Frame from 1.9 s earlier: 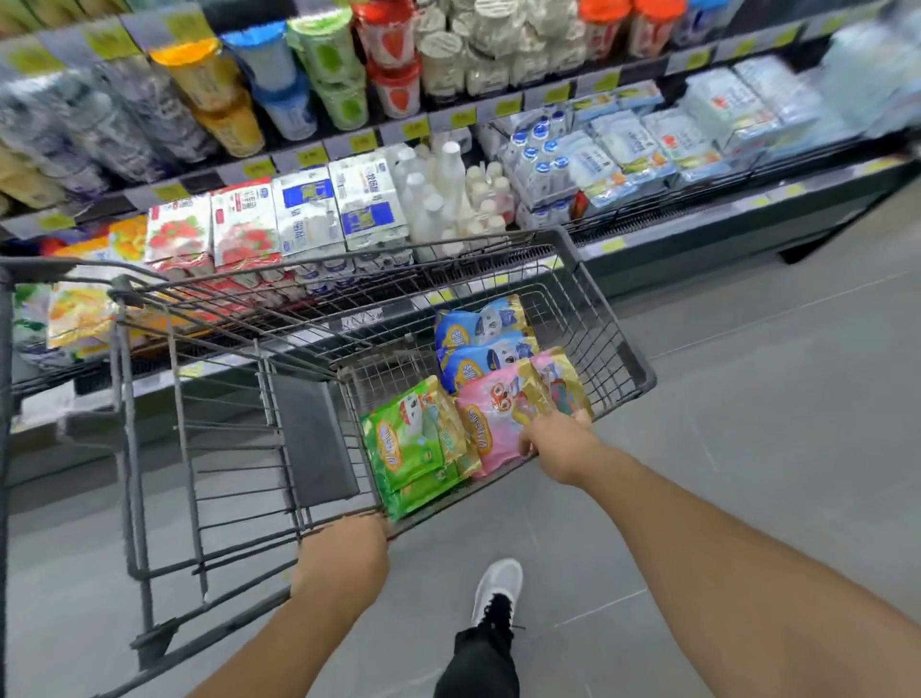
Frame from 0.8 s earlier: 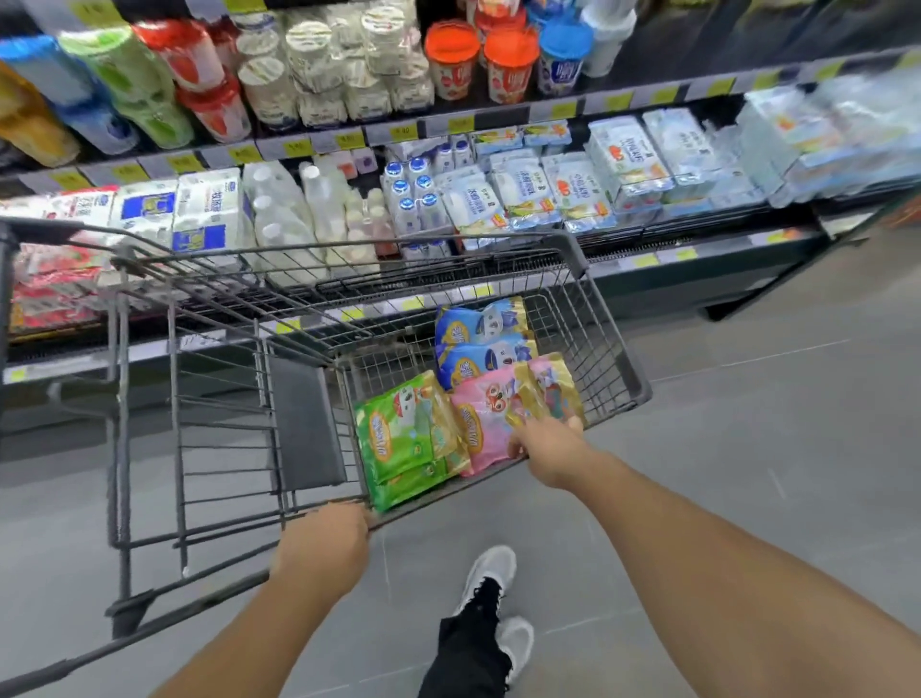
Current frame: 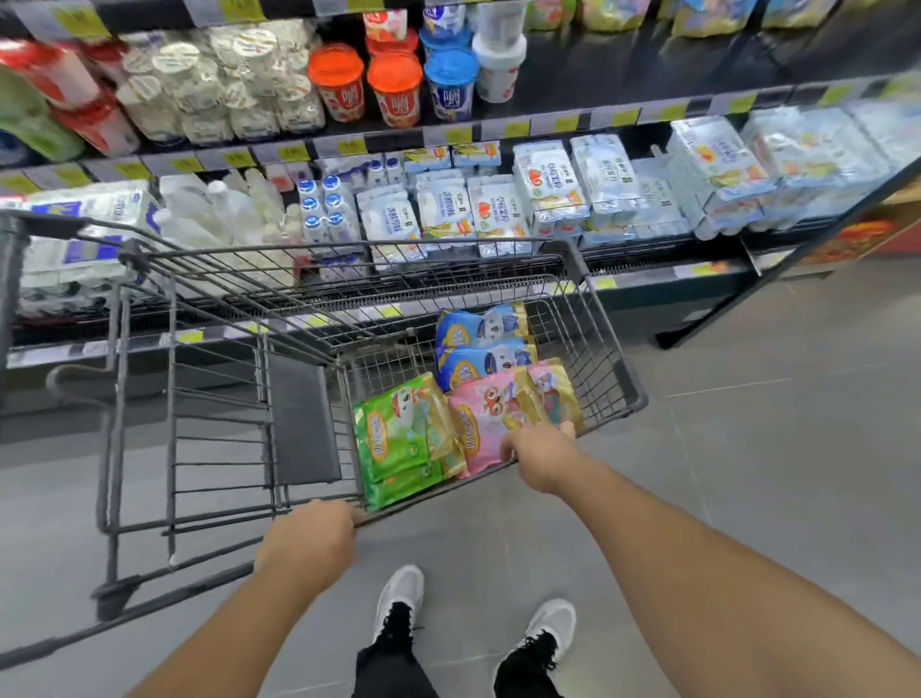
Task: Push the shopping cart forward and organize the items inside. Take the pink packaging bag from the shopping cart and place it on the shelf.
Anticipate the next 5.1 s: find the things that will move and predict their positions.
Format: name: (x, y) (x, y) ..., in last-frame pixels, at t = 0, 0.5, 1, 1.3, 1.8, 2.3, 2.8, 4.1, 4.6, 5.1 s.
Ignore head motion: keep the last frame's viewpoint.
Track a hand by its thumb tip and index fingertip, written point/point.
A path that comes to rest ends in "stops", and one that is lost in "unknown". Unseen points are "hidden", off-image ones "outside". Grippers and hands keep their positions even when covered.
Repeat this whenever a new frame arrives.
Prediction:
gray wire shopping cart: (325, 403) (340, 403) (357, 402) (371, 385) stops
pink cheese stick bag: (494, 417) (494, 417) (494, 417) (494, 417) (494, 417) (494, 417) (507, 360) (447, 337) (434, 283) (498, 139)
pink cheese stick bag: (554, 393) (554, 393) (554, 393) (554, 393) (554, 393) (554, 393) (554, 393) (550, 455) (496, 343) (520, 213)
left hand: (339, 528)/(366, 523) (375, 525)/(387, 538) (468, 479)/(421, 437) (509, 361)/(453, 357) (515, 347)/(458, 346) (497, 347)/(477, 361) (487, 376)/(470, 390) (445, 359)/(431, 371) (418, 330)/(403, 324) (459, 199)/(452, 188)
right hand: (539, 454)/(506, 458) (554, 459)/(529, 459) (634, 377)/(609, 381) (611, 297)/(587, 307) (548, 243)/(532, 262) (502, 322)/(500, 326) (519, 382)/(518, 372) (549, 400)/(539, 391) (510, 287)/(500, 284) (570, 155)/(554, 138)

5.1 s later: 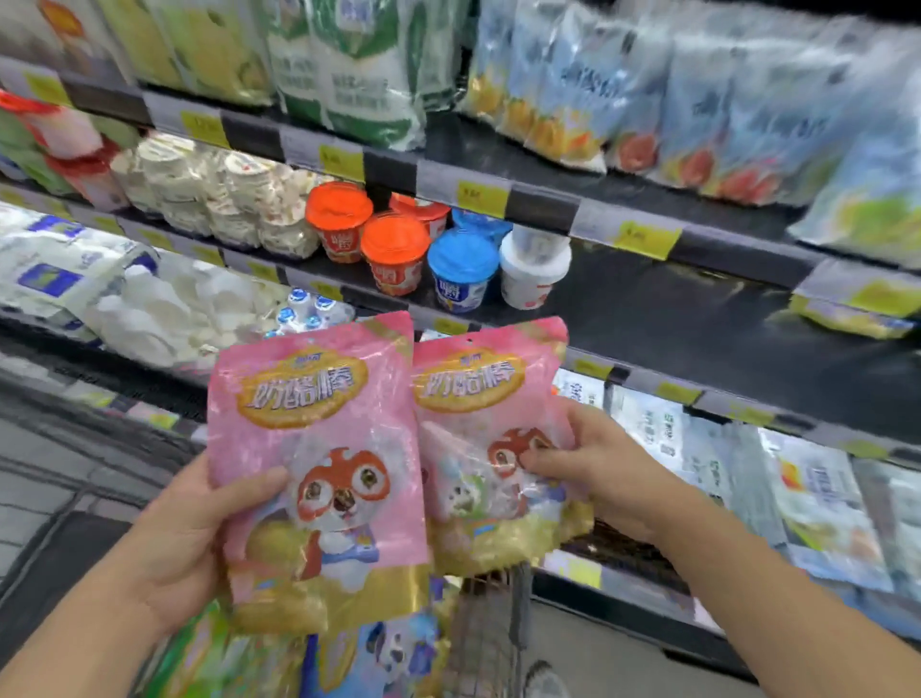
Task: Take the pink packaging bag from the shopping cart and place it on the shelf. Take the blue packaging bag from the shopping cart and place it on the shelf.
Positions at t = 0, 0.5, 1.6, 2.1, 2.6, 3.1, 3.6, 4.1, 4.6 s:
pink cheese stick bag: (319, 472) (531, 426) (658, 371) (741, 334) (743, 324) (743, 325) (729, 319) stops
pink cheese stick bag: (494, 446) (755, 339) (756, 309) hidden hidden hidden hidden hidden hidden
blue cheese stick bag: (377, 651) (377, 651) (377, 651) (377, 651) (377, 651) (377, 651) (377, 651) (377, 651) (325, 691)
left hand: (284, 490)/(302, 456) (513, 428)/(514, 403) (639, 369)/(640, 341) (742, 318)/(725, 301) (724, 353)/(700, 307) (711, 357)/(689, 312) (620, 394)/(605, 411) (273, 650)/(267, 675) (261, 668)/(257, 672)
right hand: (523, 472)/(511, 432) (773, 341)/(775, 318) (792, 327)/(813, 317) (760, 374)/(773, 339) (764, 359)/(784, 334) (765, 370)/(780, 344) (645, 440)/(655, 442) (351, 626)/(380, 646) (371, 635)/(397, 608)

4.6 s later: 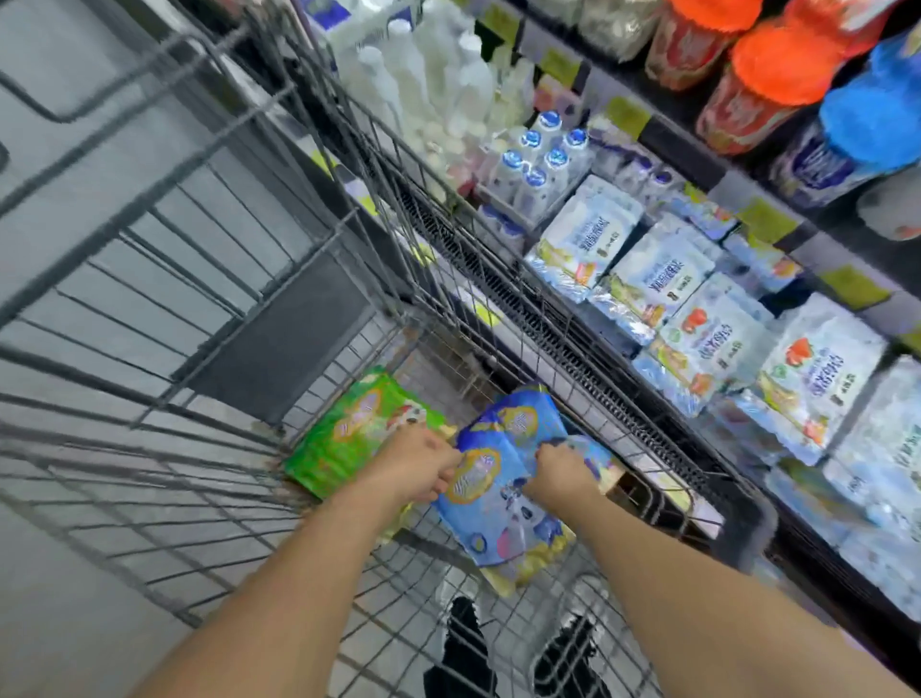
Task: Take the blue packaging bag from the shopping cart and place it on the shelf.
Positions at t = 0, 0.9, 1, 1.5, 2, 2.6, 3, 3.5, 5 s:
blue cheese stick bag: (498, 511) (433, 435) (427, 440) (424, 449) (422, 451) (411, 415) (663, 297) outside outside
blue cheese stick bag: (547, 432) (536, 458) (531, 461) (521, 499) (510, 503) (565, 455) (813, 442) outside outside
left hand: (452, 464)/(454, 466) (438, 437)/(429, 419) (432, 440)/(423, 422) (436, 448)/(424, 424) (437, 448)/(428, 430) (434, 446)/(437, 399) (876, 332)/(777, 277) outside outside
right hand: (514, 483)/(541, 473) (541, 440)/(562, 440) (541, 465)/(559, 447) (537, 493)/(547, 487) (507, 514)/(513, 506) (578, 464)/(561, 436) (886, 485)/(879, 421) outside outside

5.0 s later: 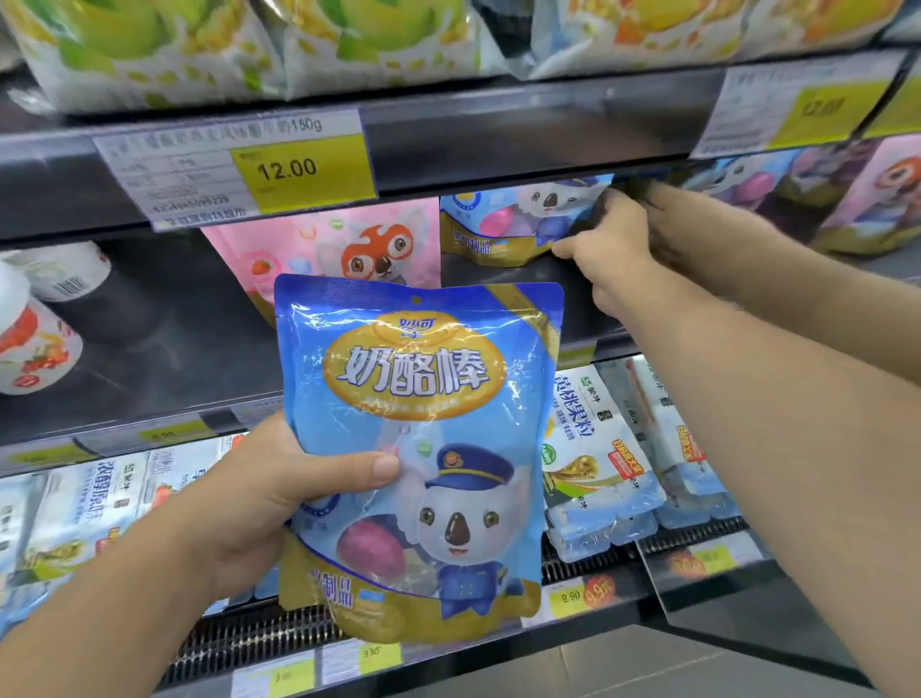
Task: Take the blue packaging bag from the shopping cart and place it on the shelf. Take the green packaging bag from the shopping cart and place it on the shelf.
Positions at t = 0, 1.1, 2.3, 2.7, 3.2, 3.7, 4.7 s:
blue cheese stick bag: (417, 458) (564, 239) (545, 246) stops
blue cheese stick bag: (521, 216) (453, 217) hidden hidden hidden hidden hidden
left hand: (393, 491)/(418, 425) (512, 277)/(462, 249) (303, 466)/(291, 451) unknown
right hand: (551, 254)/(569, 207) (563, 300)/(606, 237) (438, 419)/(438, 419) outside outside outside outside

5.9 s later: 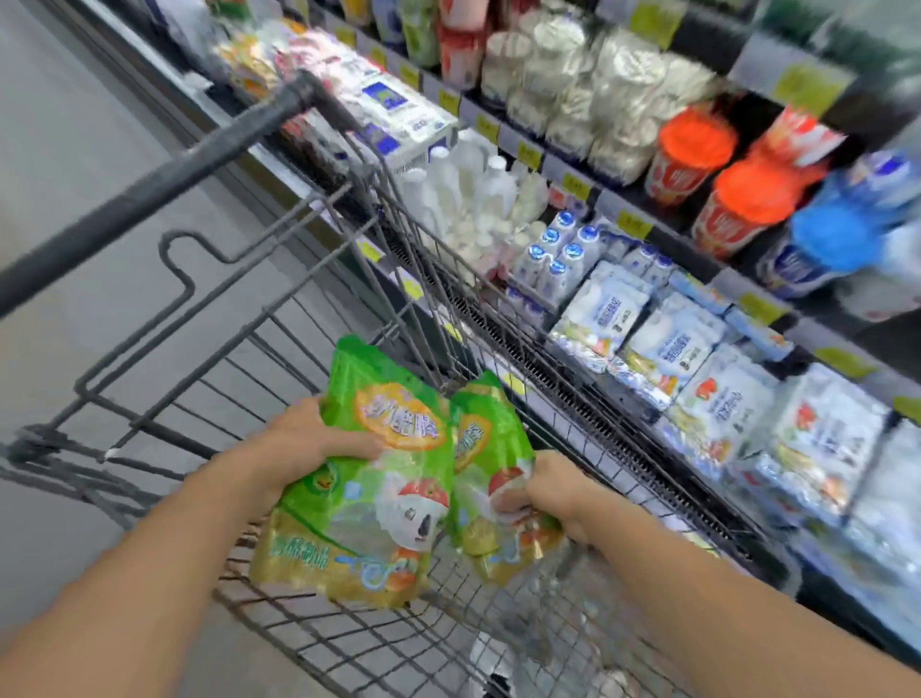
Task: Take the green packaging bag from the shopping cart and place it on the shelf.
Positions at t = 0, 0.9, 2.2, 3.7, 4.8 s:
green cheese stick bag: (367, 482) (750, 447) (857, 450) outside outside
green cheese stick bag: (497, 478) outside outside hidden hidden
left hand: (396, 460)/(380, 424) (916, 481)/(848, 422) outside outside outside
right hand: (495, 514)/(504, 497) outside outside outside outside

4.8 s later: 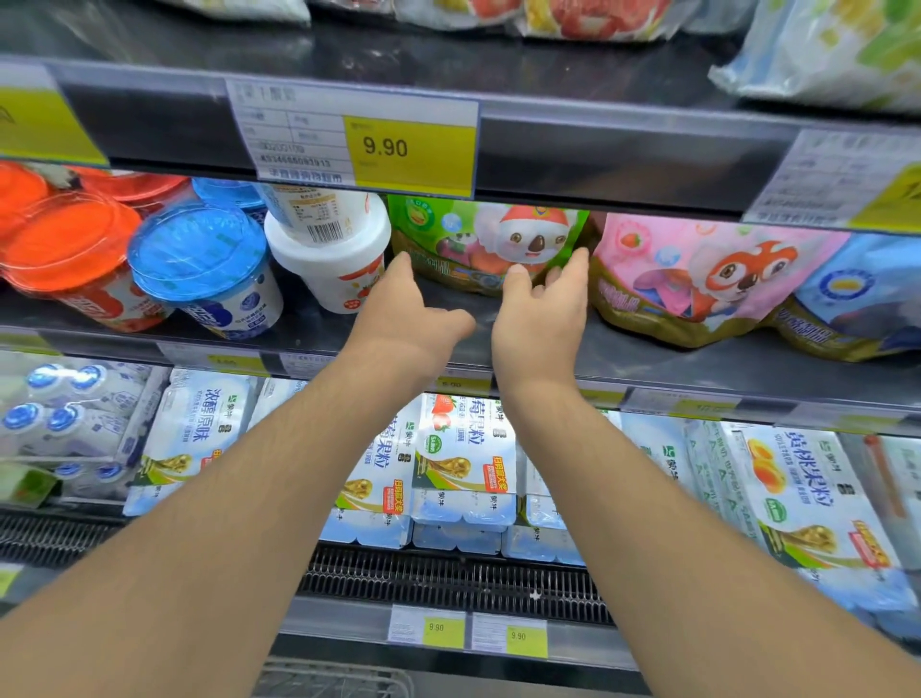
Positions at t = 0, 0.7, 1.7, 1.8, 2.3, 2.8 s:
blue cheese stick bag: (861, 299) (861, 299) (861, 299) (861, 299) (902, 291) (863, 295)
left hand: (467, 320)/(420, 258) (493, 307)/(414, 231) (647, 350)/(625, 292) (650, 353)/(641, 304) (673, 347)/(667, 311) (679, 341)/(675, 309)
right hand: (515, 264)/(576, 244) (507, 277)/(568, 249) (671, 314)/(688, 299) (722, 328)/(742, 314) (845, 275)/(846, 301) outside

